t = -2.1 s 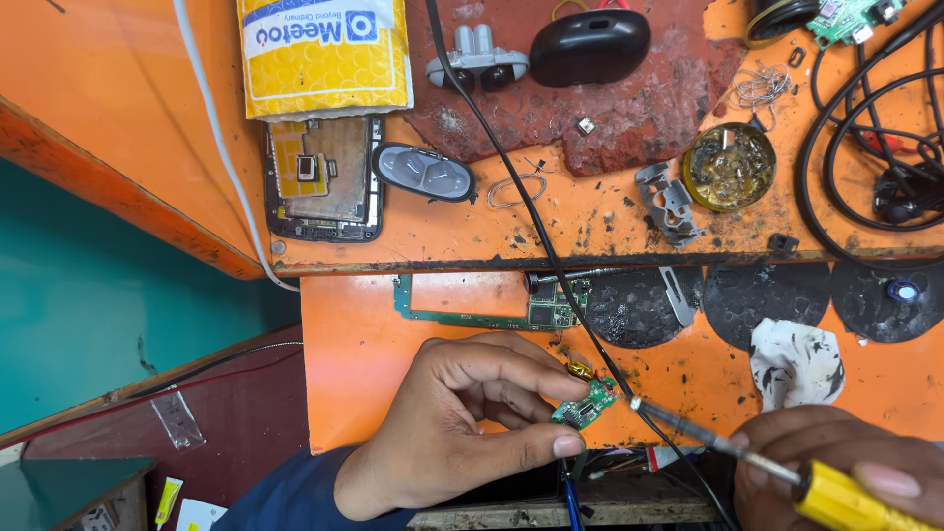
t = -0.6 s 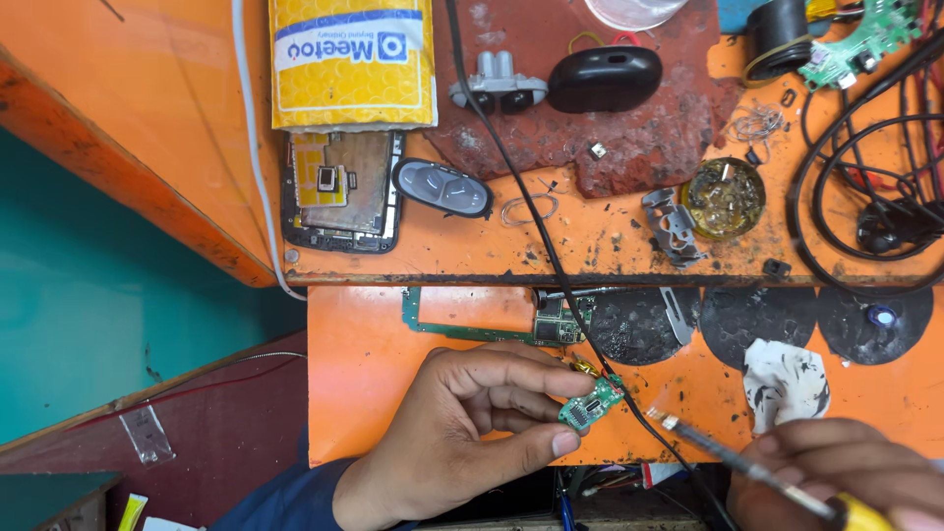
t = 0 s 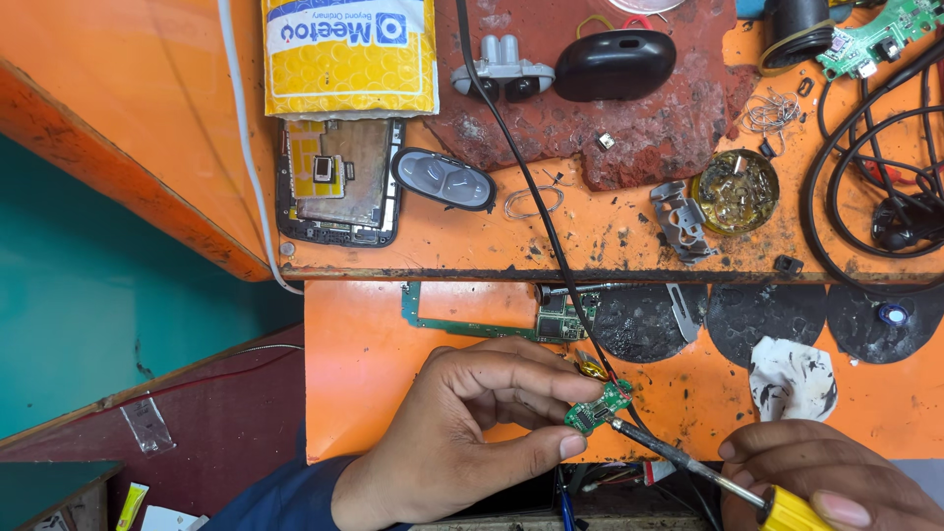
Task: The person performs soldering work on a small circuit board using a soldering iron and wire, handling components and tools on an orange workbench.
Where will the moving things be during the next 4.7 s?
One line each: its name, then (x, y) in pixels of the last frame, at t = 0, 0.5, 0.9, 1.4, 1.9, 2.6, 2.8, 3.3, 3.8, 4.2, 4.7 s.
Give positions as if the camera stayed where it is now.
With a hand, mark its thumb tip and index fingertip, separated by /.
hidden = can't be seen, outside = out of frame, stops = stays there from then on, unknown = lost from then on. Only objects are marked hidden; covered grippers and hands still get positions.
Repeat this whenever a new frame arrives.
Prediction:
small green circuit board with attached battery: (599, 409) (597, 406) (596, 403) (596, 401) (600, 404) (600, 406) (599, 406) (597, 403) (594, 432) hidden hidden
yellow-handled soldering iron: (785, 510) (781, 508) (783, 494) (778, 503) (784, 507) (783, 505) (782, 506) (783, 507) (769, 432) (598, 394) (562, 366)
left hand: (570, 448)/(588, 392) (569, 443)/(587, 393) (569, 439)/(586, 392) (568, 439)/(586, 390) (570, 440)/(590, 394) (573, 443)/(593, 392) (572, 442)/(591, 390) (566, 441)/(585, 390) (568, 469)/(590, 421) outside outside
right hand: (740, 484)/(777, 480) (794, 515)/(807, 474) (831, 503)/(793, 473) (828, 473)/(766, 482) (844, 506)/(805, 486) (835, 501)/(806, 481) (829, 491)/(790, 477) (841, 492)/(784, 487) (834, 427)/(772, 408) (585, 435)/(613, 383) (557, 405)/(574, 349)

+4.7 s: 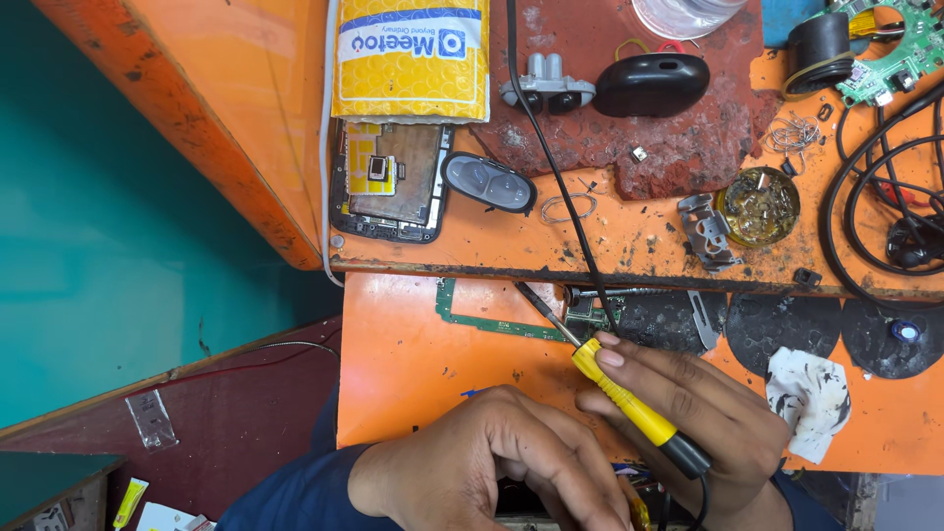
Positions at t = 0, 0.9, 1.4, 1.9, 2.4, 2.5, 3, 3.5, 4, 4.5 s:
yellow-handled soldering iron: (596, 361) (678, 519) (703, 520) (700, 525) stops
left hand: outside (579, 490)/(601, 439) (584, 486)/(606, 436) (585, 488)/(610, 437) (585, 488)/(612, 436) (584, 487)/(612, 437) stops
right hand: (588, 400)/(610, 345) (768, 519)/(761, 478) outside/(789, 522) outside outside outside (767, 523)/outside outside/(796, 530) outside (761, 529)/outside

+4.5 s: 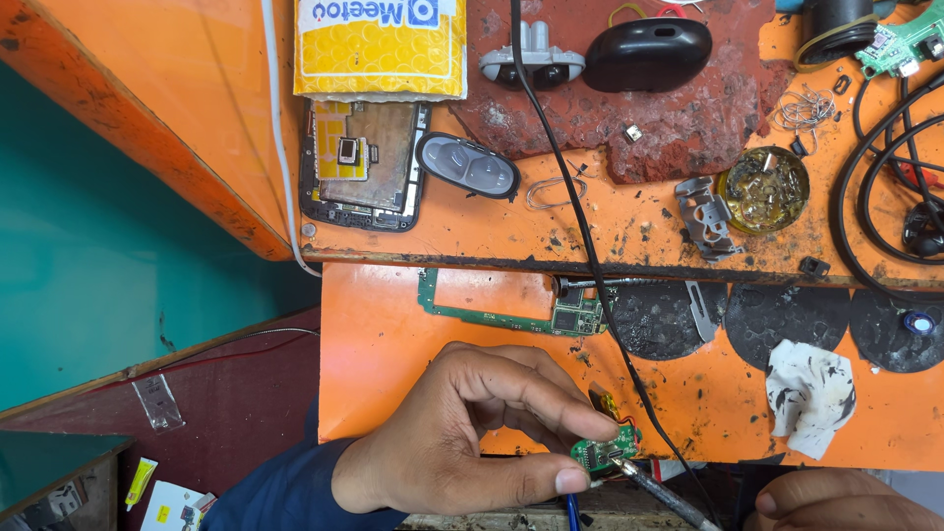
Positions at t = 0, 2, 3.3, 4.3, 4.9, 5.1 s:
right hand: (756, 512)/(786, 517) (755, 511)/(783, 517) (755, 510)/(791, 510) (759, 519)/(791, 513) (755, 516)/(781, 504) (771, 530)/(788, 511)

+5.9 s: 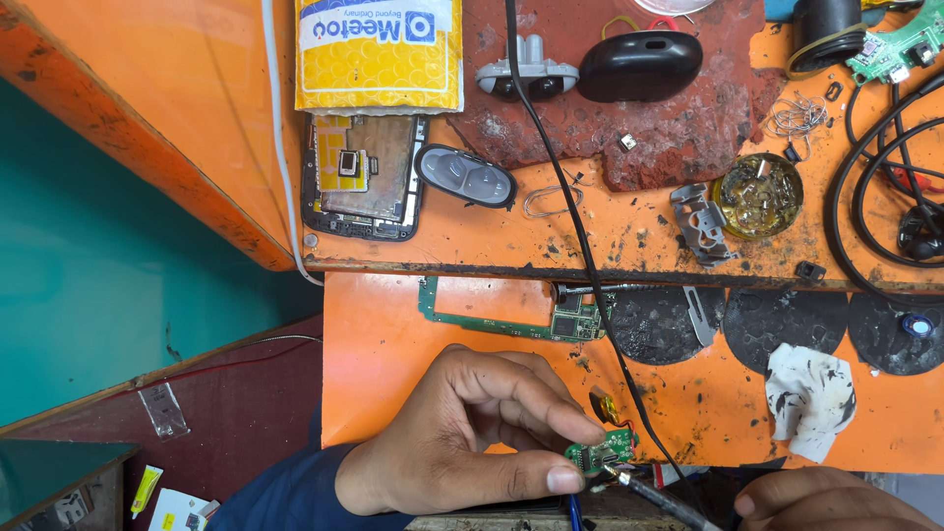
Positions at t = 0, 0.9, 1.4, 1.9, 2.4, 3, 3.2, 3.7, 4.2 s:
small green circuit board with attached battery: (599, 451) (597, 449) (598, 452) (598, 451) (599, 452) (599, 455) (599, 454) (594, 470) (591, 448)
yellow-handled soldering iron: (696, 518) (693, 516) (692, 514) (690, 513) (690, 513) (686, 515) (692, 515) (777, 446) (693, 319)
left hand: (562, 476)/(582, 440) (560, 473)/(582, 439) (563, 474)/(585, 440) (562, 468)/(586, 433) (563, 470)/(584, 438) (563, 469)/(582, 438) (562, 466)/(581, 437) (554, 485)/(565, 455) (552, 469)/(563, 434)
right hand: outside outside outside/(780, 525) outside/(774, 518) outside/(778, 509) (771, 530)/(769, 497) (761, 524)/(763, 489) (731, 473)/(758, 432) (672, 341)/(722, 319)

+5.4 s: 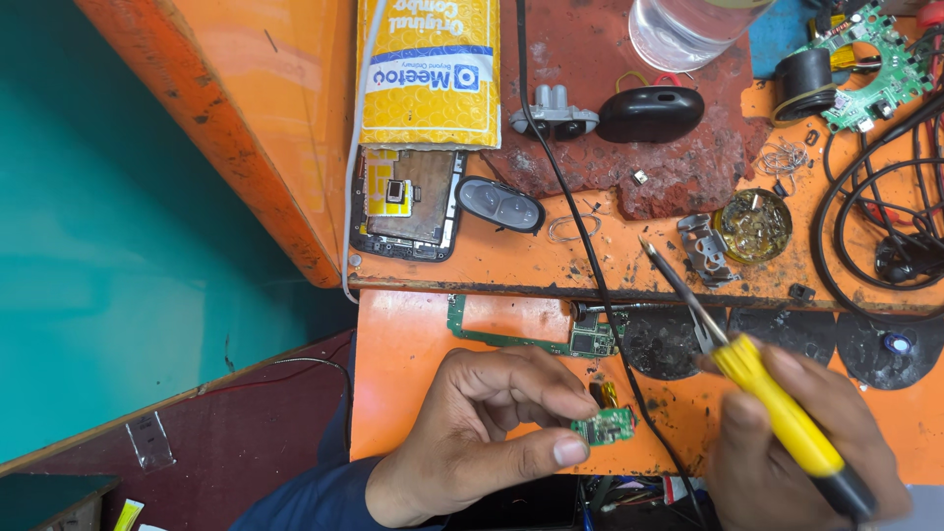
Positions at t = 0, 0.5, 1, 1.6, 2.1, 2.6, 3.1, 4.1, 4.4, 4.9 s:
small green circuit board with attached battery: (602, 428) (583, 395) (590, 394) (589, 395) (588, 398) stops
yellow-handled soldering iron: (742, 363) (731, 518) (747, 520) (747, 521) (746, 522) (743, 526) (738, 528) (779, 458) (737, 360) (692, 326)
left hand: (569, 448)/(578, 414) (551, 420)/(561, 386) (561, 427)/(567, 390) (560, 429)/(564, 390) (560, 426)/(566, 391) (558, 425)/(567, 390) (561, 429)/(568, 395) (554, 421)/(559, 393) stops
right hand: (745, 383)/(774, 361) outside/(763, 491) (787, 526)/(754, 500) (780, 527)/(744, 495) outside/(742, 491) outside/(749, 497) outside/(744, 499) (780, 466)/(809, 432) (711, 373)/(778, 372) (670, 349)/(717, 321)

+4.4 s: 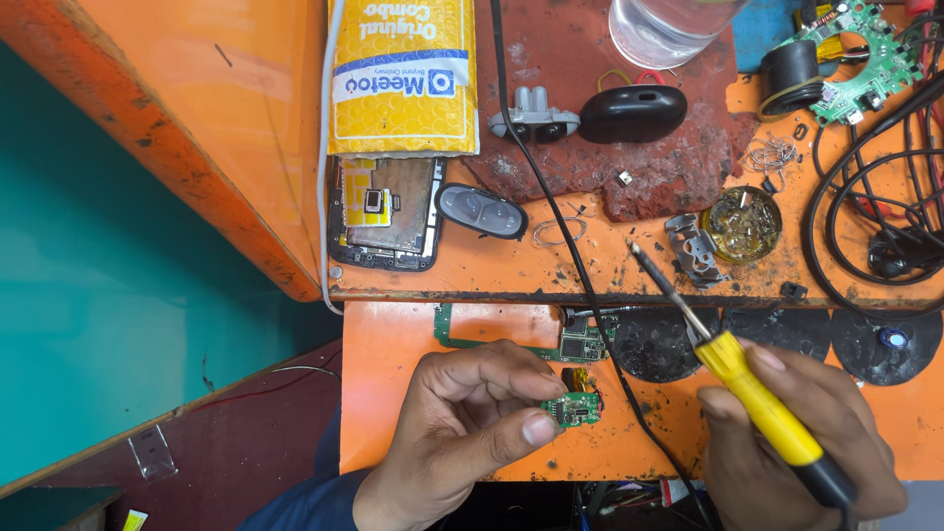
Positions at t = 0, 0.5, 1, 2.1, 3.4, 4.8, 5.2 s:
yellow-handled soldering iron: (726, 358) (679, 326) (677, 323) (741, 516) (739, 519) (725, 525) (726, 525)
right hand: (700, 372)/(768, 371) (657, 350)/(703, 321) (658, 343)/(704, 317) (781, 512)/(748, 488) (754, 515)/(736, 488) (751, 514)/(746, 493) (750, 525)/(734, 489)

